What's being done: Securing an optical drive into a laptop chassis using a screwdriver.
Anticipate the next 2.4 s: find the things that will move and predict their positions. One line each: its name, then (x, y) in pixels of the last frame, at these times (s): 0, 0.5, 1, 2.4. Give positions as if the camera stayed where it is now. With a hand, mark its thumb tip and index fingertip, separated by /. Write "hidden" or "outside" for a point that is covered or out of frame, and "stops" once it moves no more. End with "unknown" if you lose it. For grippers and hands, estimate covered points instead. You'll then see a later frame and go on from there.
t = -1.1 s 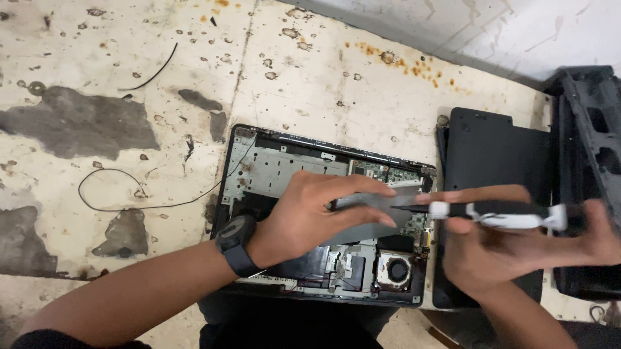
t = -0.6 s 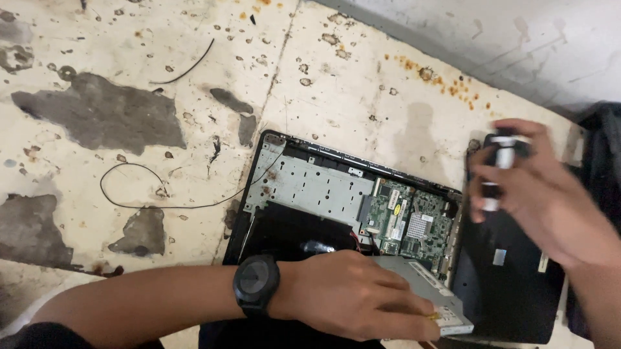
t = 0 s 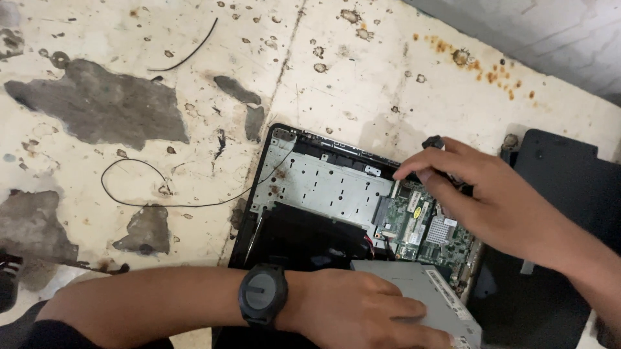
black and white screwdriver: (442, 160) (443, 162) (444, 158) (388, 210)
gray metal optical drive: (422, 299) (421, 296) (412, 292) (417, 299)
left hand: outside/(453, 337) outside/(452, 338) outside/(395, 346) outside/(434, 333)
right hand: (423, 175)/(392, 177) (421, 196)/(399, 174) (415, 188)/(400, 167) (367, 247)/(356, 224)

